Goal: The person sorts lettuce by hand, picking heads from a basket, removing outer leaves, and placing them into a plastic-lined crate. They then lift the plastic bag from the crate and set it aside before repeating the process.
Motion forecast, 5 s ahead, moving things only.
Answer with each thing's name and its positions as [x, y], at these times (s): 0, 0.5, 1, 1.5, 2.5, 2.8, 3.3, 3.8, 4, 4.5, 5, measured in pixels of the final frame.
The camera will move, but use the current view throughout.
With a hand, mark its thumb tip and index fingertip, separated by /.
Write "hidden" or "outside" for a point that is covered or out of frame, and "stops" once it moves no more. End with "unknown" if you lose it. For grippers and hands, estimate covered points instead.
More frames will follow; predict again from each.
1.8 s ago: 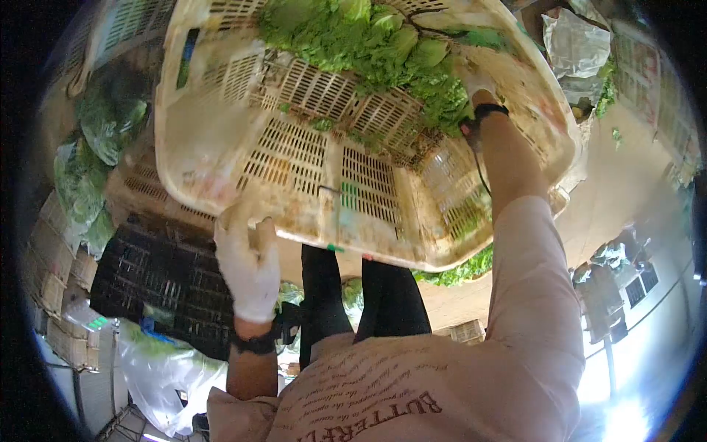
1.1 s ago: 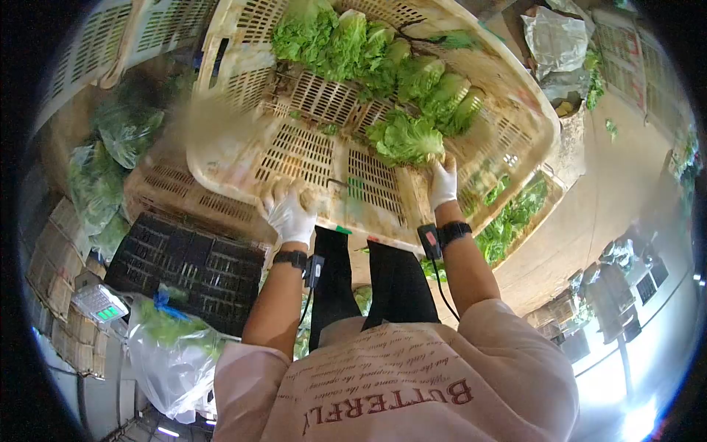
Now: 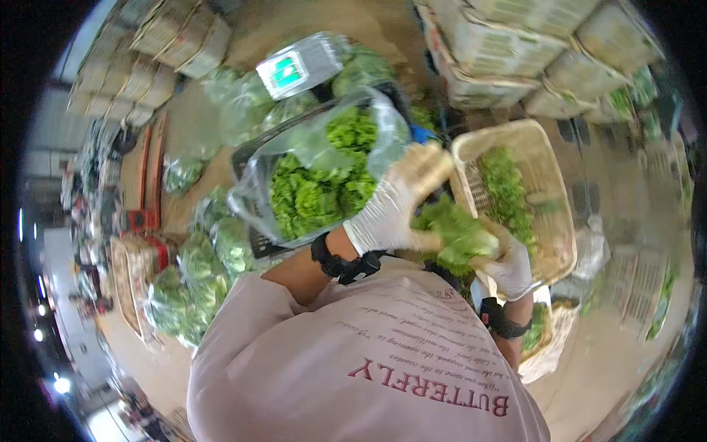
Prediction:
green lettuce head: [455, 234] [302, 179] hidden hidden hidden hidden hidden hidden hidden hidden hidden
green lettuce head: [520, 222] [520, 222] [520, 222] [520, 222] [531, 234] [533, 228] [528, 220] [508, 235] [492, 231] [519, 229] [442, 237]
green lettuce head: [528, 233] [528, 233] [528, 233] [528, 233] [528, 233] [528, 233] [528, 233] [528, 233] [531, 224] [545, 235] [528, 215]
left hand: [441, 236]/[449, 159] [291, 159]/[299, 162] [281, 153]/[287, 147] [493, 210]/[490, 203] [522, 215]/[516, 196] [533, 214]/[524, 198] [530, 200]/[517, 178] [520, 236]/[519, 225] [507, 226]/[498, 222] [535, 208]/[522, 210] [466, 192]/[470, 186]
right hand: [471, 260]/[482, 222] [414, 232]/[409, 208] [482, 278]/[487, 270] [529, 249]/[531, 253] [532, 260]/[541, 250] [541, 262]/[544, 253] [537, 251]/[544, 243] [534, 228]/[538, 224] [524, 223]/[536, 228] [556, 235]/[547, 226] [525, 191]/[507, 173]

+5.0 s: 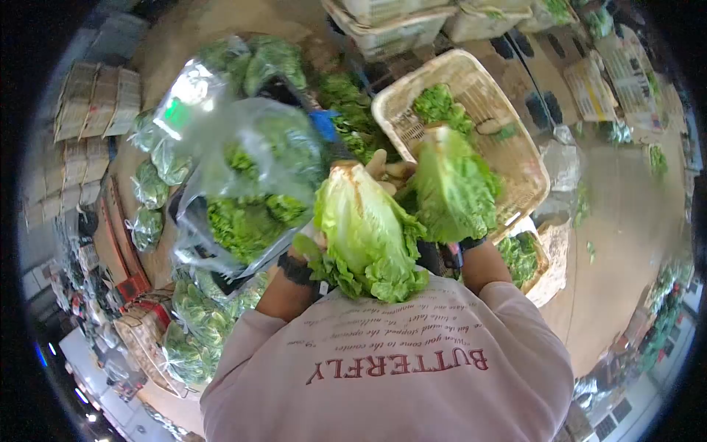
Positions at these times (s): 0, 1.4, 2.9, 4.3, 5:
green lettuce head: [365, 234] [315, 248] [352, 207] [348, 195] [207, 294]
green lettuce head: [453, 186] [393, 321] [422, 264] [451, 259] [293, 196]
left hand: [366, 185]/[374, 171] [298, 256]/[315, 229] [302, 262]/[312, 231] [326, 251]/[338, 210] [189, 295]/[198, 252]
right hand: [441, 157]/[414, 141] [469, 404]/[440, 358] [562, 367]/[561, 352] [512, 317]/[524, 308] [296, 216]/[300, 178]

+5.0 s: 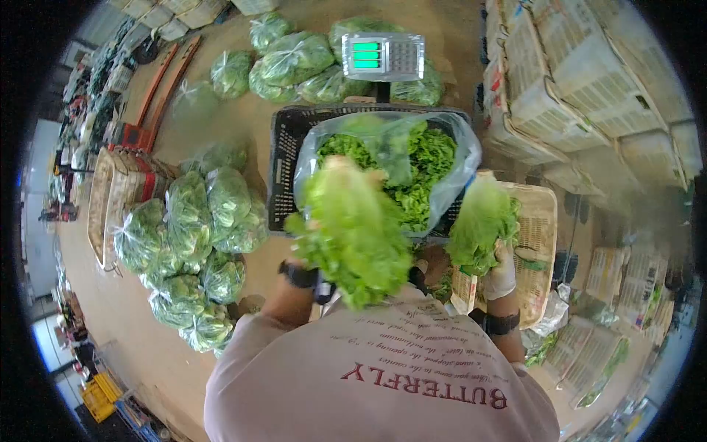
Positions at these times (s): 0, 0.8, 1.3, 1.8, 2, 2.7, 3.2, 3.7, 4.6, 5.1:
green lettuce head: [351, 232] [245, 204] [253, 192] [321, 167] [309, 157] [324, 166] [324, 166] [339, 163] [371, 223] [486, 255]
green lettuce head: [483, 224] [347, 144] hidden hidden hidden hidden hidden hidden hidden hidden
clear plastic bag of lettuce: [389, 168] [389, 168] [389, 168] [343, 149] [318, 126] [373, 174] [385, 173] stops
left hand: [345, 221]/[357, 188] [249, 188]/[271, 164] [244, 181]/[267, 152] [244, 148]/[266, 139] [252, 174]/[285, 170] [268, 175]/[282, 158] [431, 235]/[440, 228] [340, 177]/[314, 167] [334, 226]/[337, 204] [368, 197]/[368, 184]
right hand: [493, 240]/[491, 216] [321, 139]/[319, 130] [312, 159]/[316, 132] [335, 181]/[326, 151] [312, 158]/[305, 151] [477, 151]/[487, 141] [469, 313]/[473, 305] [519, 293]/[524, 283] [487, 259]/[490, 215] [528, 268]/[514, 252]

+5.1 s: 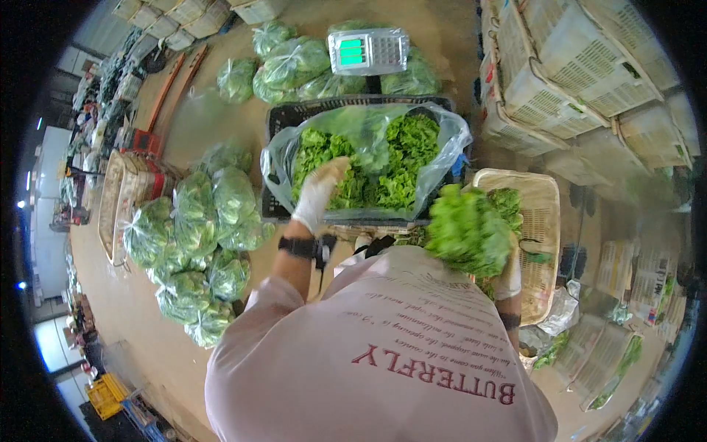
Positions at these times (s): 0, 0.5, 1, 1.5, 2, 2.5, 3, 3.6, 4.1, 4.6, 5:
green lettuce head: [468, 230] [503, 276] [488, 281] [492, 278] [499, 280] hidden hidden hidden hidden hidden hidden
green lettuce head: hidden [329, 143] [313, 152] [520, 222] hidden hidden hidden hidden hidden hidden hidden
left hand: [340, 170]/[344, 161] [320, 140]/[314, 120] [286, 166]/[288, 157] [505, 218]/[505, 207] [337, 209]/[329, 221] [351, 214]/[360, 212] [353, 147]/[351, 159] [377, 146]/[374, 147] [365, 138]/[369, 146] [339, 151]/[339, 163] [337, 168]/[337, 156]
right hand: [514, 241]/[499, 227] [527, 306]/[517, 296] [520, 271]/[501, 256] [539, 247]/[524, 233] [509, 289]/[502, 287] [431, 208]/[423, 181] [396, 180]/[397, 180] [371, 163]/[372, 160] [367, 166]/[365, 166] [385, 172]/[392, 174] [369, 162]/[378, 172]

